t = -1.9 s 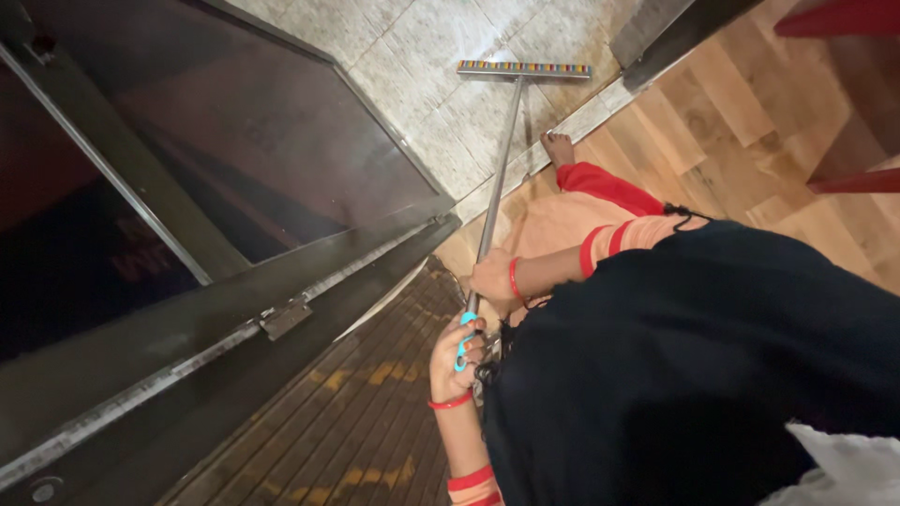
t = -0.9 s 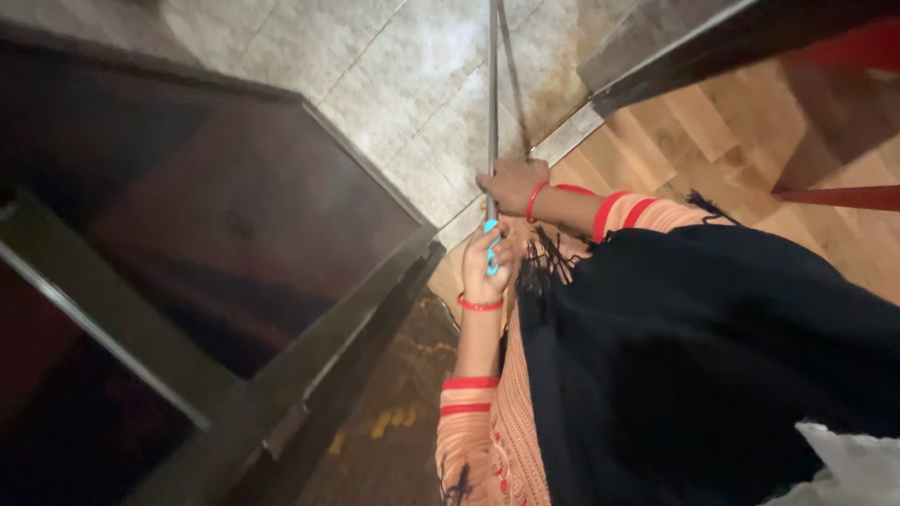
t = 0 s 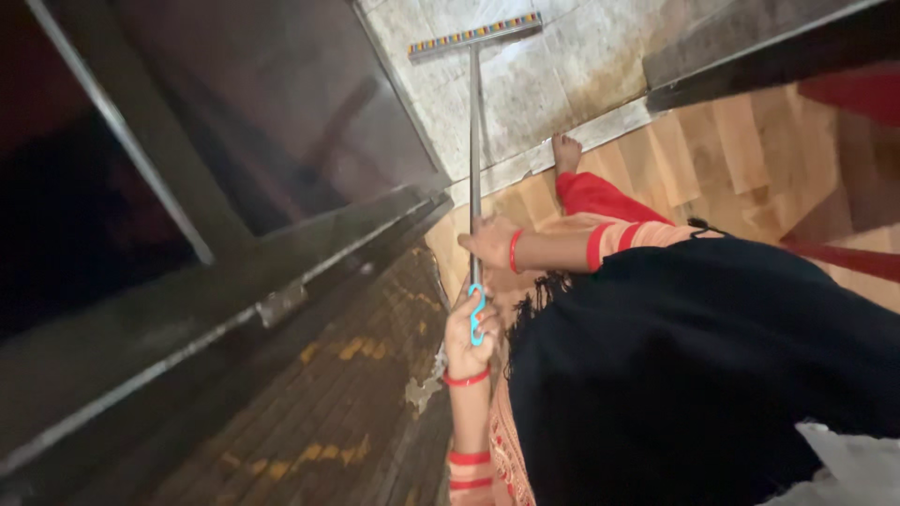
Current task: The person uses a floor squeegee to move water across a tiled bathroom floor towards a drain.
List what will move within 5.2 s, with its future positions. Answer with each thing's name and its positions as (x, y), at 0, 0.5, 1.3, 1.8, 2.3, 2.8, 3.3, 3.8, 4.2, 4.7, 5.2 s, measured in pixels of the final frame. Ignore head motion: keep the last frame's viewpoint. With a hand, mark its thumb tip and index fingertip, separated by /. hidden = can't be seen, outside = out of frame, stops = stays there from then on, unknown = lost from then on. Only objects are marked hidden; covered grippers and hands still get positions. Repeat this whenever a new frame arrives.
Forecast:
floor squeegee with turquoise grip: (475, 148) (527, 69) (504, 130) (519, 64) (496, 161) (506, 76) (554, 52) (589, 180) (594, 238) (601, 221) (542, 119)
left hand: (475, 295)/(478, 289) (524, 186)/(518, 168) (487, 296)/(484, 273) (515, 196)/(508, 176) (457, 323)/(457, 301) (477, 230)/(475, 212) (503, 180)/(528, 171) (531, 259)/(538, 239) (619, 302)/(632, 291) (656, 319)/(651, 312) (597, 245)/(594, 232)
right hand: (476, 249)/(470, 242) (514, 150)/(516, 147) (493, 249)/(487, 241) (521, 164)/(510, 152) (472, 283)/(468, 278) (481, 198)/(484, 192) (525, 180)/(524, 163) (547, 318)/(556, 300) (603, 364)/(610, 351) (652, 356)/(657, 343) (597, 279)/(598, 262)

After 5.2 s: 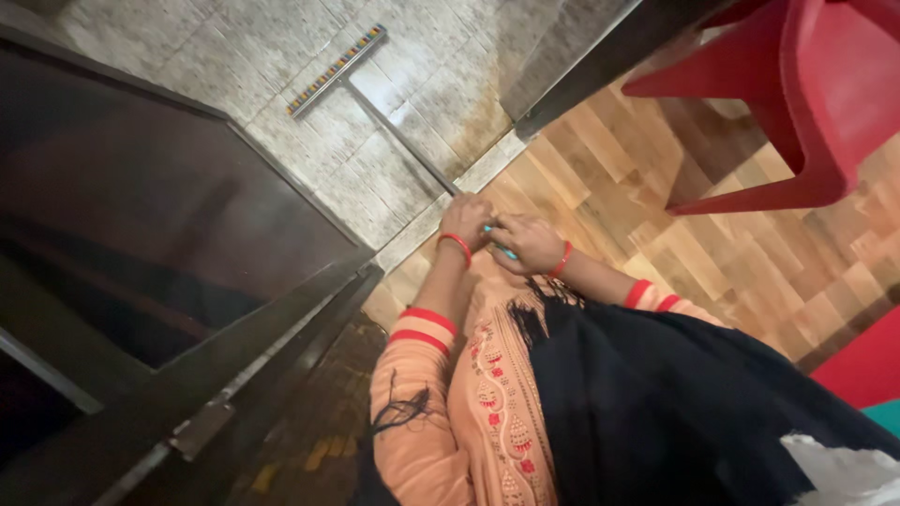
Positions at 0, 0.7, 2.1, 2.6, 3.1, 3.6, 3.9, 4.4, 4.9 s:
floor squeegee with turquoise grip: (395, 134) (433, 235) (393, 209) (420, 226) (357, 153) (428, 231) (452, 223) (463, 225) (470, 222)
left hand: (494, 227)/(486, 217) (542, 298)/(526, 283) (492, 265)/(484, 257) (529, 308)/(520, 293) (444, 230)/(441, 219) (513, 295)/(510, 285) (505, 276)/(505, 269) (504, 281)/(492, 270) (502, 308)/(488, 293)
right hand: (495, 249)/(490, 235) (547, 325)/(539, 317) (500, 293)/(494, 284) (536, 330)/(532, 324) (452, 253)/(449, 241) (519, 349)/(520, 335) (433, 504)/(425, 493) outside outside

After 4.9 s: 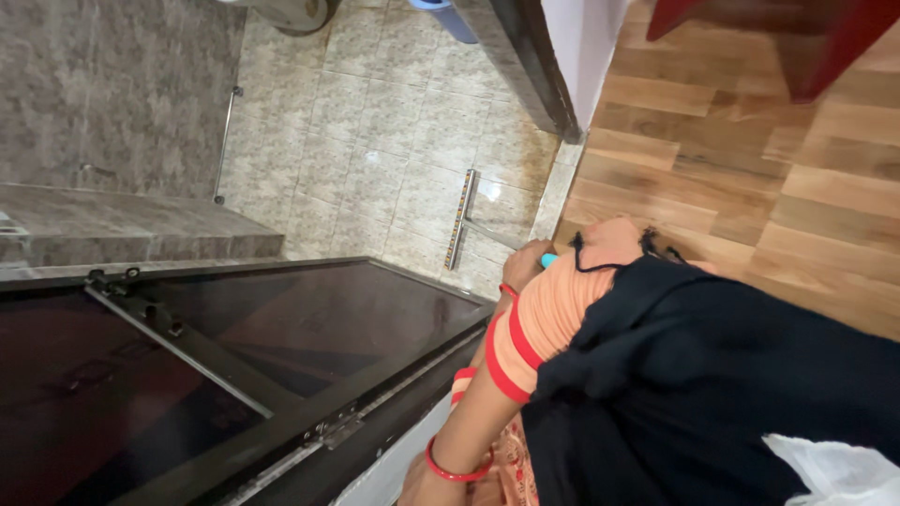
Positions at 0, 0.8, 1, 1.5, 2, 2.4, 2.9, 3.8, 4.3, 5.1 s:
floor squeegee with turquoise grip: (492, 236) (499, 236) (490, 242) (476, 265) (463, 268) (430, 243) (408, 221) (422, 236) (430, 233) (438, 221)
left hand: (566, 286)/(549, 281) (517, 282)/(509, 281) (514, 281)/(508, 280) (519, 280)/(513, 279) (523, 284)/(513, 272) (509, 251)/(496, 247) (494, 243)/(485, 230) (486, 243)/(474, 229) (511, 248)/(501, 241) (533, 253)/(528, 250)
right hand: (329, 486)/(315, 497) (250, 450)/(208, 469) (428, 377)/(408, 408) (754, 244)/(747, 239) (529, 324)/(512, 302) (486, 264)/(484, 260) (476, 250)/(467, 242) (467, 256)/(465, 252) (480, 258)/(481, 256) (516, 266)/(508, 259)

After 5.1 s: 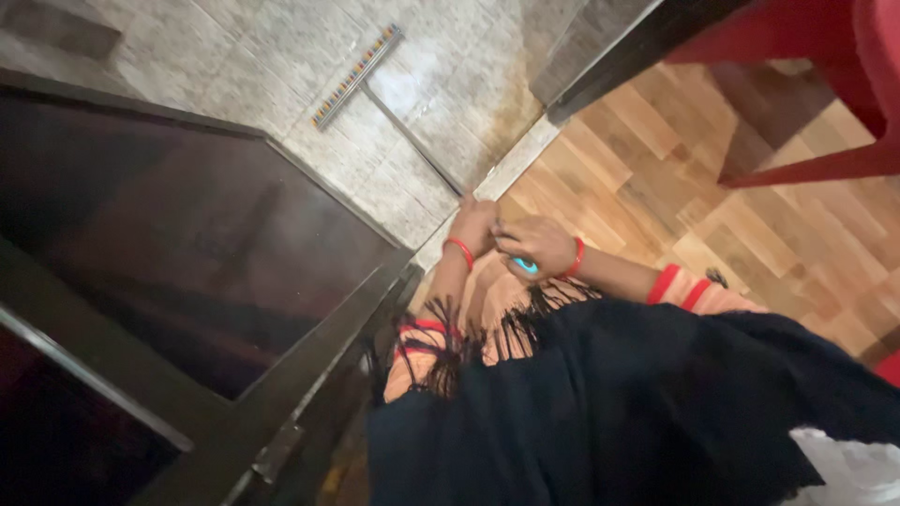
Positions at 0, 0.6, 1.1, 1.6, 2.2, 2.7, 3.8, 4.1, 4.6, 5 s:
floor squeegee with turquoise grip: (416, 145) (452, 175) (384, 118) (460, 188) (475, 181) (394, 128) (394, 134) (425, 154) (504, 185) (445, 89)
left hand: (496, 230)/(492, 224) (549, 247)/(535, 243) (469, 194)/(468, 181) (553, 254)/(540, 247) (578, 254)/(563, 246) (468, 216)/(467, 198) (474, 217)/(473, 206) (509, 225)/(503, 214) (586, 269)/(582, 261) (516, 196)/(517, 176)
right hand: (508, 261)/(504, 250) (555, 289)/(554, 285) (480, 236)/(473, 223) (560, 297)/(559, 294) (582, 298)/(584, 292) (483, 242)/(477, 233) (485, 250)/(483, 238) (519, 258)/(519, 251) (599, 317)/(602, 317) (526, 221)/(526, 214)

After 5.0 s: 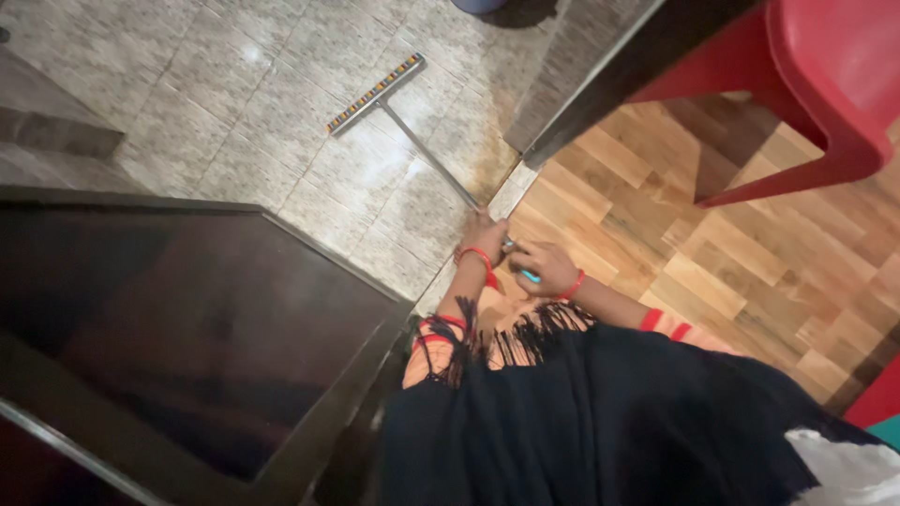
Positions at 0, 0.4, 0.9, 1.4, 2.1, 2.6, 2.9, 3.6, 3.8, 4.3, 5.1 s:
floor squeegee with turquoise grip: (432, 160) (440, 174) (503, 263) (459, 237) (457, 249) (492, 271) (412, 227) (478, 252) (483, 246) (411, 186) (482, 257)
left hand: (506, 249)/(505, 231) (514, 254)/(508, 237) (604, 304)/(584, 302) (561, 284)/(545, 276) (567, 286)/(549, 281) (603, 311)/(597, 301) (516, 279)/(510, 266) (588, 288)/(579, 284) (588, 299)/(583, 291) (502, 259)/(492, 237) (588, 304)/(567, 286)
right hand: (517, 276)/(516, 270) (529, 288)/(529, 283) (622, 359)/(624, 355) (575, 323)/(577, 320) (588, 326)/(586, 322) (637, 351)/(635, 353) (539, 308)/(532, 303) (607, 334)/(603, 334) (610, 343)/(603, 342) (515, 275)/(506, 269) (601, 344)/(589, 333)

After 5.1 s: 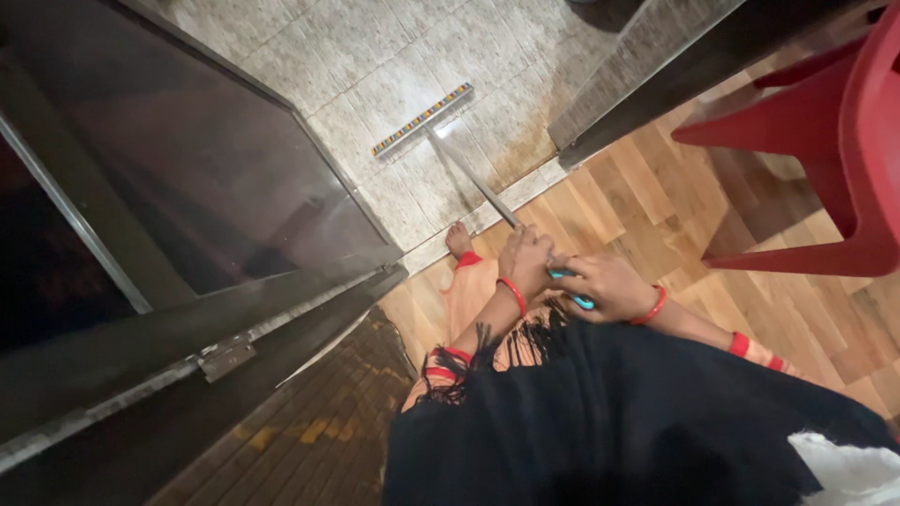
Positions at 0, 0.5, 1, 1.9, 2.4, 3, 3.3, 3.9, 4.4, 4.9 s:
floor squeegee with turquoise grip: (480, 187) (435, 127) (437, 138) (441, 142) (444, 153) (446, 234) (430, 243) (393, 176) (406, 129) (412, 167)
left hand: (563, 277)/(549, 253) (514, 231)/(511, 208) (498, 229)/(500, 219) (514, 240)/(514, 223) (504, 237)/(506, 214) (509, 304)/(497, 288) (486, 314)/(462, 298) (414, 286)/(409, 250) (450, 235)/(448, 233) (420, 284)/(419, 285)
right hand: (564, 301)/(557, 286) (520, 240)/(515, 224) (513, 255)/(506, 240) (526, 263)/(523, 248) (516, 260)/(510, 244) (525, 351)/(504, 321) (492, 307)/(472, 272) (404, 260)/(407, 243) (434, 218)/(426, 208) (421, 260)/(411, 247)

